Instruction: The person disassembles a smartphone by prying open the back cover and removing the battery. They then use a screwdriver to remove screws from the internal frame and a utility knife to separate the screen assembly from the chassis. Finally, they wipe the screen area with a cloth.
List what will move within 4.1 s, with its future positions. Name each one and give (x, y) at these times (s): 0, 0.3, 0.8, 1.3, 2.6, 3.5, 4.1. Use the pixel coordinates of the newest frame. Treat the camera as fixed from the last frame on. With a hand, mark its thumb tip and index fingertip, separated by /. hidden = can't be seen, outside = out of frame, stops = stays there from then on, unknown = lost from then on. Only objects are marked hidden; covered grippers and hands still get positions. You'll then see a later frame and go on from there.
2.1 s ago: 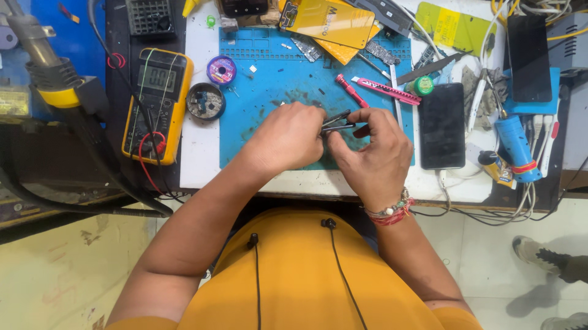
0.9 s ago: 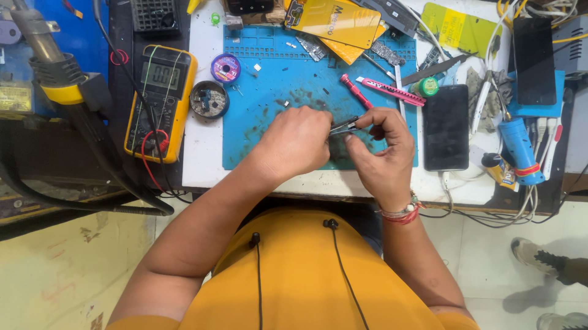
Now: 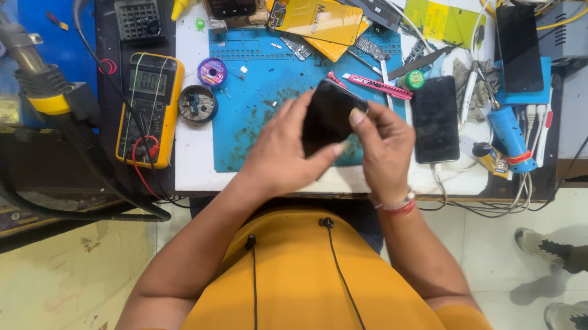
smartphone chassis: (329, 119) (314, 142) (298, 138) (300, 138) (301, 138) (305, 138) (315, 124)
phone screen panel with orange flex cable: (329, 119) (314, 142) (298, 138) (300, 138) (301, 138) (305, 138) (315, 124)
pink utility knife: (379, 87) (375, 85) (392, 67) (385, 136) (385, 128) (388, 134) (405, 158)
left hand: (334, 150)/(320, 97) (296, 137)/(305, 142) (284, 167)/(298, 169) (316, 162)/(306, 113) (317, 158)/(303, 114) (318, 163)/(306, 112) (332, 146)/(301, 100)
right hand: (356, 114)/(354, 103) (363, 88)/(365, 72) (396, 80)/(383, 75) (356, 132)/(362, 125) (352, 120)/(352, 118) (363, 136)/(359, 133) (361, 139)/(366, 135)

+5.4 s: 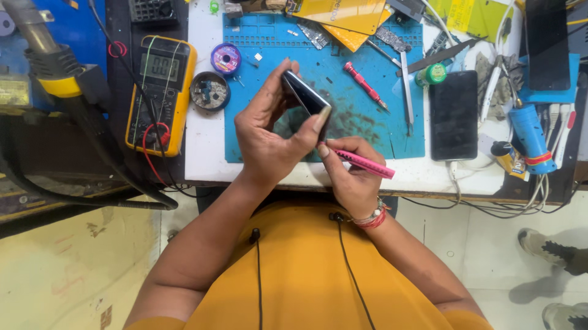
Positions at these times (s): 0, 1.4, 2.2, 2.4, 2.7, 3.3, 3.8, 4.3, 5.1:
smartphone chassis: (306, 103) (361, 100) (307, 120) (310, 123) (319, 138) (320, 147) stops
phone screen panel with orange flex cable: (304, 103) (252, 47) (243, 44) stops
pink utility knife: (361, 162) (409, 115) (386, 103) (428, 108) (376, 110) (334, 112) hidden hidden hidden
left hand: (319, 115)/(288, 59) (192, 19)/outside (285, 97)/(317, 89) (280, 98)/(318, 91) (265, 98)/(338, 111) (271, 101)/(343, 124) (276, 102)/(342, 120) (279, 103)/(342, 119) (275, 104)/(331, 119)
right hand: (325, 149)/(330, 146) (389, 113)/(375, 125) (375, 106)/(374, 100) (415, 104)/(403, 106) (374, 145)/(386, 97) (328, 105)/(322, 94) (323, 103)/(320, 91) (321, 105)/(317, 95) (318, 145)/(308, 131)

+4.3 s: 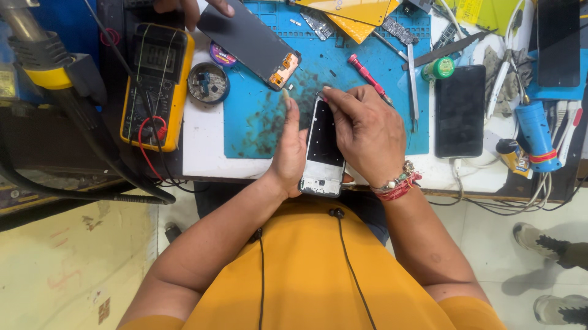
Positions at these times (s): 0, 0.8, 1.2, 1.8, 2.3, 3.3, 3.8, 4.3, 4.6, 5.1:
smartphone chassis: (325, 147) (326, 146) (327, 143) (329, 146) (328, 147) (331, 139) (326, 146) (328, 141) (326, 139) (315, 124)
pink utility knife: hidden hidden hidden (345, 141) (369, 123) hidden hidden hidden hidden (371, 141)
left hand: (286, 100)/(349, 117) (281, 101)/(338, 117) (272, 99)/(350, 121) (277, 101)/(350, 123) (277, 100)/(354, 121) (276, 103)/(351, 125) (272, 104)/(355, 130) (269, 105)/(349, 125) (266, 99)/(352, 117) (244, 125)/(333, 85)
right hand: (330, 104)/(326, 93) (326, 145)/(317, 130) (326, 181)/(310, 161) (352, 148)/(344, 125) (365, 126)/(364, 107) (321, 152)/(309, 137) (339, 106)/(337, 97) (327, 170)/(313, 157) (330, 180)/(322, 171) (341, 137)/(339, 123)

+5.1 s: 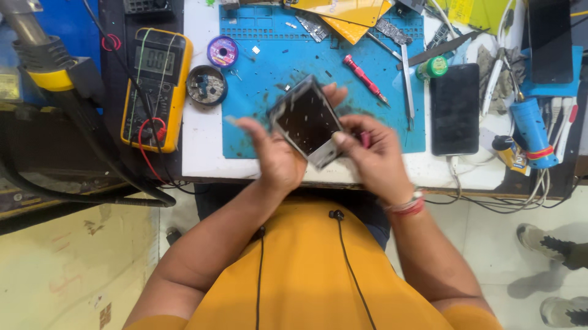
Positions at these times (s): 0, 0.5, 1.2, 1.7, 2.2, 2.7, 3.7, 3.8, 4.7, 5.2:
smartphone chassis: (308, 123) (314, 101) (312, 103) (310, 103) (311, 102) (312, 102) (313, 104) (313, 104) (313, 113) (306, 123)
pink utility knife: (365, 139) (388, 83) hidden hidden hidden (360, 158) (365, 158) (369, 145) (346, 150) (358, 123)
left hand: (236, 124)/(324, 84) (306, 122)/(306, 105) (303, 132)/(293, 88) (303, 132)/(293, 90) (304, 133)/(296, 91) (303, 132)/(296, 90) (301, 129)/(295, 90) (301, 130)/(296, 89) (300, 126)/(298, 92) (304, 132)/(302, 96)
right hand: (335, 136)/(333, 122) (372, 89)/(376, 45) (337, 85)/(335, 80) (336, 87)/(335, 82) (333, 95)/(330, 87) (313, 153)/(309, 146) (320, 149)/(316, 141) (327, 130)/(322, 124) (326, 145)/(332, 129) (355, 116)/(338, 101)

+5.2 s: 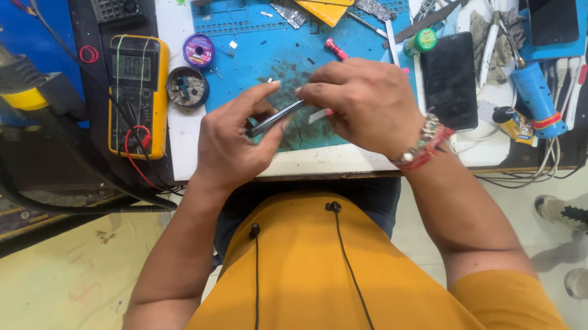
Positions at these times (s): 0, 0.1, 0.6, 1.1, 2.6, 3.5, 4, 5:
smartphone chassis: (278, 116) (286, 108) (292, 100) (293, 98) (294, 97) stops
pink utility knife: (331, 112) (327, 94) hidden hidden hidden hidden hidden (334, 124)
left hand: (279, 126)/(272, 90) (275, 113)/(274, 91) (276, 129)/(269, 104) (277, 128)/(270, 102) (279, 130)/(273, 103) (282, 128)/(274, 100) (283, 129)/(276, 101) (277, 120)/(273, 102)
right hand: (328, 104)/(306, 91) (319, 98)/(303, 69) (323, 90)/(318, 84) (296, 149)/(288, 139) (302, 158)/(294, 150) (322, 77)/(323, 75) (316, 87)/(314, 82) (298, 122)/(295, 109)

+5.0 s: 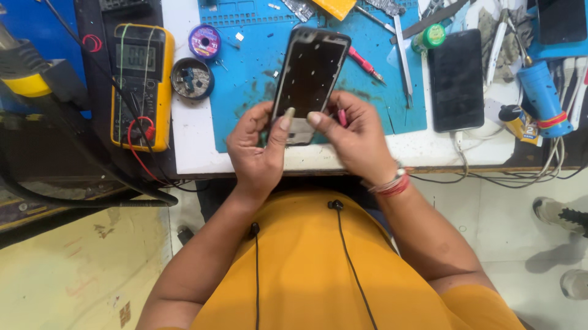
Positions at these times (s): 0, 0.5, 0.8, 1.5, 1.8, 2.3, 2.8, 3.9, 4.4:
smartphone chassis: (307, 86) (252, 74) (247, 74) (249, 81) (250, 82) (254, 84) (254, 86) (257, 84) (263, 89)
pink utility knife: (343, 117) (338, 104) (338, 107) (336, 115) (335, 117) (325, 141) (324, 140) hidden hidden
left hand: (286, 113)/(283, 95) (233, 90)/(263, 47) (223, 106)/(262, 53) (225, 120)/(271, 64) (228, 121)/(268, 60) (232, 129)/(269, 62) (233, 130)/(270, 63) (238, 131)/(271, 63) (245, 137)/(277, 66)
right hand: (308, 115)/(304, 102) (325, 100)/(314, 77) (298, 99)/(295, 91) (291, 128)/(280, 115) (292, 118)/(286, 106) (285, 146)/(280, 128) (284, 142)/(277, 128) (285, 127)/(284, 121) (288, 132)/(287, 124)

